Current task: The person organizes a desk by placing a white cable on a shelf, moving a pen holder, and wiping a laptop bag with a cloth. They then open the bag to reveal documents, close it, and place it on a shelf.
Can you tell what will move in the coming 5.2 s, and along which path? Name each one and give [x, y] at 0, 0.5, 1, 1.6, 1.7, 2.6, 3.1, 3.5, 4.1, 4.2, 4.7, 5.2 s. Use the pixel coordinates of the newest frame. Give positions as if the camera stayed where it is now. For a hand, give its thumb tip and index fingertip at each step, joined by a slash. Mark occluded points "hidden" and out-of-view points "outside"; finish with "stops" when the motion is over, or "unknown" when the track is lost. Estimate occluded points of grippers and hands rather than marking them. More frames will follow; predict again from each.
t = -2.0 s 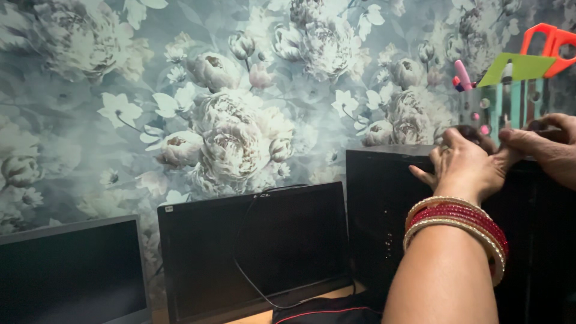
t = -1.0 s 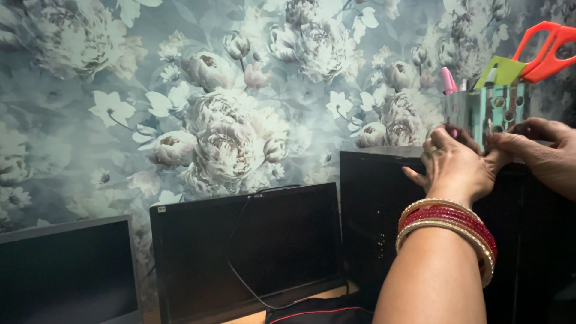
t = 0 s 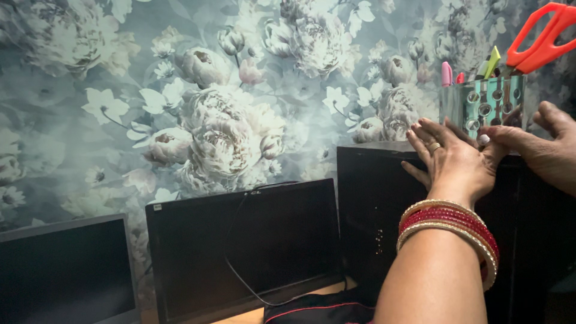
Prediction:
metal pen holder with scissors and pens: [481, 108] [511, 131] stops
black SOIS Business laptop bag: [317, 310] [317, 310] [317, 310] [317, 310] [317, 310] [317, 310] outside outside outside outside hidden hidden
left hand: [509, 141]/[420, 118] [489, 151]/[417, 120] outside/[421, 289] outside outside outside outside outside outside outside outside/[381, 241] outside/[463, 263]
right hand: [492, 129]/[526, 115] [484, 147]/[555, 111] [559, 239]/outside outside outside outside outside outside outside outside outside outside

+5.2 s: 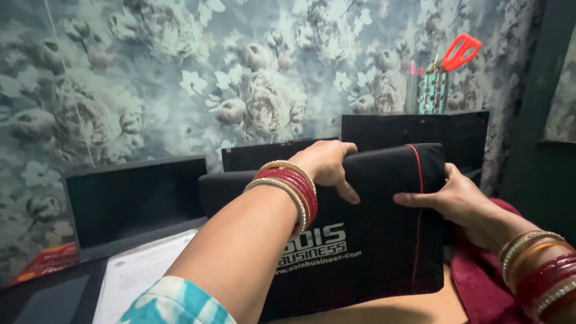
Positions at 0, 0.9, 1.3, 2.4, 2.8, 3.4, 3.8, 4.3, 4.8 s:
maroon cloth: [481, 265] [481, 265] [481, 265] [481, 265] [481, 265] [481, 265] [481, 265] [502, 257] [348, 279]
black SOIS Business laptop bag: [328, 229] [315, 249] [314, 263] [320, 257] [324, 269] [344, 266] stops
left hand: [353, 202]/[355, 151] [308, 234]/[299, 175] [301, 236]/[250, 194] [286, 237]/[250, 248] [301, 225]/[291, 208] [346, 251]/[324, 235] [347, 252]/[326, 236] [338, 252]/[317, 237] [274, 258]/[270, 248]
right hand: [398, 199]/[424, 177] [386, 211]/[416, 187] [397, 216]/[414, 200] [407, 217]/[421, 207] [348, 243]/[354, 217] [427, 253]/[443, 245] [501, 274]/[514, 278] [456, 205]/[465, 202] [291, 218]/[299, 198]

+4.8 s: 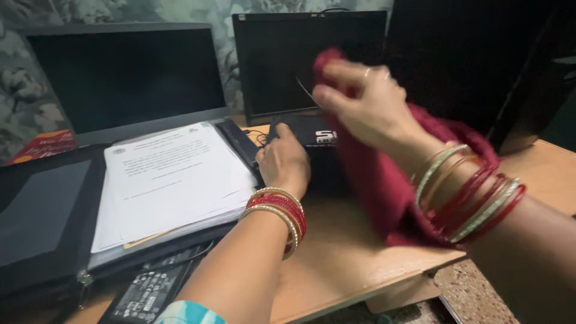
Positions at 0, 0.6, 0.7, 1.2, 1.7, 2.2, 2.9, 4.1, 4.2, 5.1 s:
maroon cloth: [396, 171] [367, 154] [358, 151] [376, 141] [411, 166] [400, 176] [355, 128] [399, 151] [389, 153] [367, 126]
left hand: [290, 147]/[284, 137] [278, 145]/[260, 117] [285, 132]/[258, 114] [309, 138]/[294, 121] [305, 131]/[298, 115] [307, 136]/[298, 116] [305, 137]/[296, 120] [303, 131]/[295, 116] stops
right hand: [318, 94]/[329, 69] [303, 149]/[297, 130] [303, 138]/[298, 119] [338, 112]/[341, 101] [403, 137]/[395, 96] [357, 147]/[356, 125] [309, 113]/[309, 97] [361, 135]/[357, 112] [350, 141]/[342, 121] [336, 109]/[329, 95]

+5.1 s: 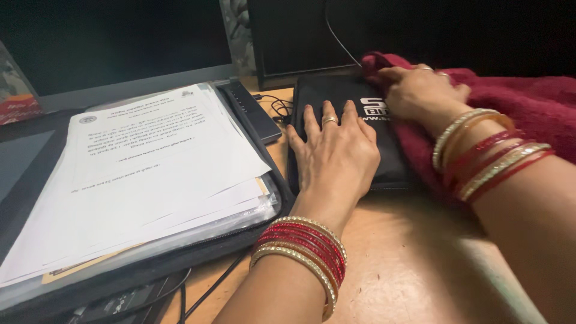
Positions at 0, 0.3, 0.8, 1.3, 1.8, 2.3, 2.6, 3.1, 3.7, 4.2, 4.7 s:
maroon cloth: [472, 112] [530, 126] outside outside outside stops
black SOIS Business laptop bag: [383, 133] [383, 133] [383, 133] [383, 133] [404, 149] [368, 165] [383, 135] [384, 187] [364, 174] [382, 209] [389, 201]
left hand: [359, 121]/[343, 101] [357, 120]/[341, 101] [372, 116]/[340, 103] [317, 116]/[297, 129] [280, 113]/[272, 131] [237, 125]/[260, 131] [242, 157]/[250, 148] [243, 109]/[263, 123] [393, 180]/[352, 143] [487, 168]/[452, 150] [536, 174]/[513, 155]
right hand: [396, 90]/[384, 71] [462, 101]/[449, 76] [565, 133]/[549, 104] [529, 109]/[540, 109] [340, 193]/[321, 155] [331, 153]/[339, 129] [413, 70]/[429, 120] [287, 154]/[306, 142] [429, 169]/[433, 139] [502, 186]/[479, 166] [543, 172]/[535, 144]

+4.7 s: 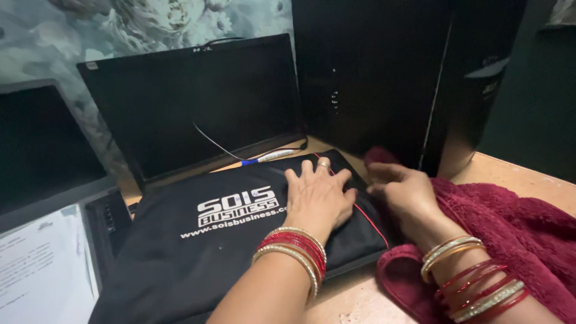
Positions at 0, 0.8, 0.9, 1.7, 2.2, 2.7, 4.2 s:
black SOIS Business laptop bag: [243, 236] [224, 239] [225, 241] [231, 249] [219, 257] [220, 258] [203, 251]
left hand: [354, 193]/[346, 180] [314, 170]/[303, 174] [313, 166]/[305, 175] [342, 200]/[337, 180] [333, 174]/[329, 167] [337, 165]/[333, 165] [306, 167]/[312, 169]
right hand: [376, 188]/[371, 167] [362, 195]/[357, 189] [362, 194]/[357, 187] [345, 178]/[347, 163] [346, 178]/[349, 172] [347, 174]/[345, 169] [363, 214]/[359, 216]

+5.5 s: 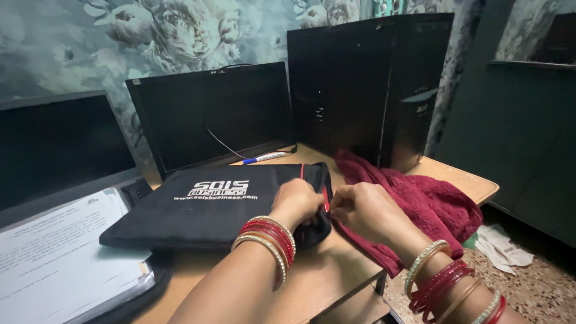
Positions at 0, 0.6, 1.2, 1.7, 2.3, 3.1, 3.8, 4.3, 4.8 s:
black SOIS Business laptop bag: [220, 205] [217, 209] [228, 196] [228, 195] [227, 201] [226, 209] [231, 207] [253, 192] [250, 207]
left hand: [322, 196]/[314, 206] [317, 193]/[311, 188] [331, 205]/[331, 198] [327, 208]/[317, 197] [231, 219]/[220, 214] [210, 231]/[196, 223] [163, 214]/[169, 210] [191, 199]/[183, 166] [210, 188]/[189, 158]
right hand: [332, 212]/[334, 209] [320, 210]/[327, 217] [329, 194]/[345, 204] [346, 185]/[340, 180] [277, 185]/[280, 175] [259, 222]/[255, 215] [255, 163]/[251, 153] [277, 177]/[265, 144] [270, 187]/[263, 157]

